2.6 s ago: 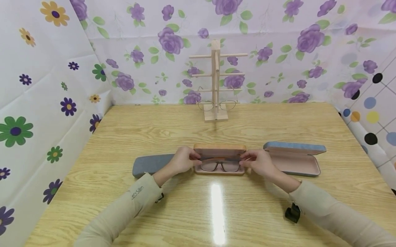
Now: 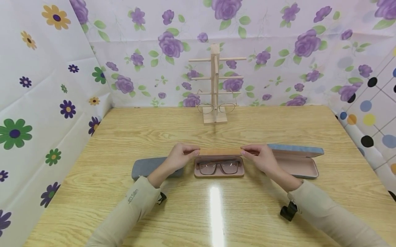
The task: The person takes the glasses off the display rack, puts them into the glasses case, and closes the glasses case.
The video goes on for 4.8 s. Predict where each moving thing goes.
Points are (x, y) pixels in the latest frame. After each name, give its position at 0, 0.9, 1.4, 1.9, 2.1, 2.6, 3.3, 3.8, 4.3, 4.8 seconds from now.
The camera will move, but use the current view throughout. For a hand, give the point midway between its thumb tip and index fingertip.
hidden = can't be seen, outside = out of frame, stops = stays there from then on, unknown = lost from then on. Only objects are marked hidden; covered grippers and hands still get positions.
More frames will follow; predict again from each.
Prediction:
left hand: (198, 150) (198, 152) (198, 154) (198, 157) (198, 157) (198, 158) (198, 161) (198, 161) (197, 152) (197, 140)
right hand: (237, 149) (238, 152) (238, 154) (239, 155) (239, 156) (239, 158) (239, 161) (238, 161) (236, 153) (237, 139)

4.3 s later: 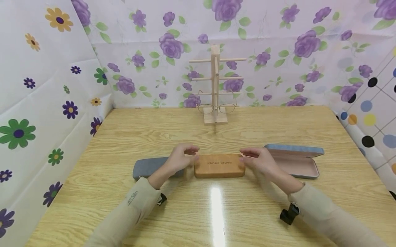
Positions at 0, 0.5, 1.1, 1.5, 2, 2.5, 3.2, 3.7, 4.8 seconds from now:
left hand: (197, 152) (197, 140) (193, 124) (190, 116) (191, 107) (193, 104) (194, 105) (193, 104) (193, 108)
right hand: (237, 153) (237, 139) (238, 122) (238, 115) (237, 107) (234, 104) (231, 103) (232, 102) (235, 105)

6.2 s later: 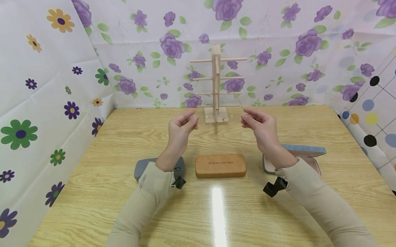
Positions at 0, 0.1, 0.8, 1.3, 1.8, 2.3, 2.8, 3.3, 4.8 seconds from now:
gold wire-frame glasses: (219, 119) (219, 119) (220, 125) (222, 131) (222, 136) (223, 140) (222, 143) stops
left hand: (194, 115) (194, 115) (194, 120) (195, 125) (196, 131) (198, 136) (198, 139) (199, 140) (200, 142)
right hand: (239, 112) (240, 112) (242, 117) (243, 123) (243, 129) (243, 133) stops

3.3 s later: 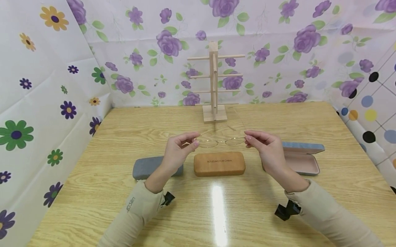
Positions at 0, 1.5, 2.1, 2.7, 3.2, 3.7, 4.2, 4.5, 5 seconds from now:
right hand: (241, 133) (239, 132) (238, 132) (236, 133) (235, 134) (234, 135) (232, 137) stops

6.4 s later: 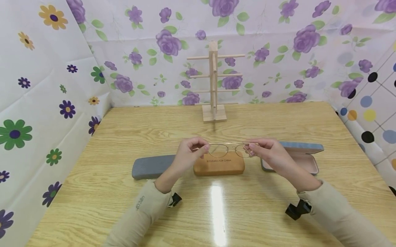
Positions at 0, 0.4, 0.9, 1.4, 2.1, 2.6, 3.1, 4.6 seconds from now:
gold wire-frame glasses: (231, 148) (234, 150) (238, 151) (246, 153) (255, 153) (263, 154) (269, 156) (287, 159)
left hand: (208, 147) (212, 147) (215, 148) (222, 151) (231, 151) (239, 151) (244, 152) (262, 156)
right hand: (243, 143) (249, 144) (256, 147) (262, 149) (272, 151) (279, 153) (285, 154) (303, 156)

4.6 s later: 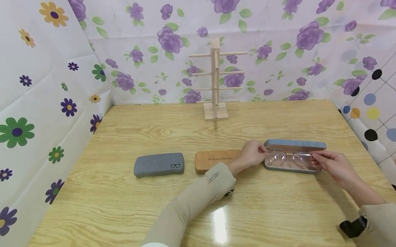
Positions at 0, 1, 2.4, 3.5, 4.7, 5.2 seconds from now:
left hand: (264, 154) (263, 155) (268, 141) (270, 148) (268, 155) (263, 150)
right hand: (305, 155) (304, 157) (311, 142) unknown

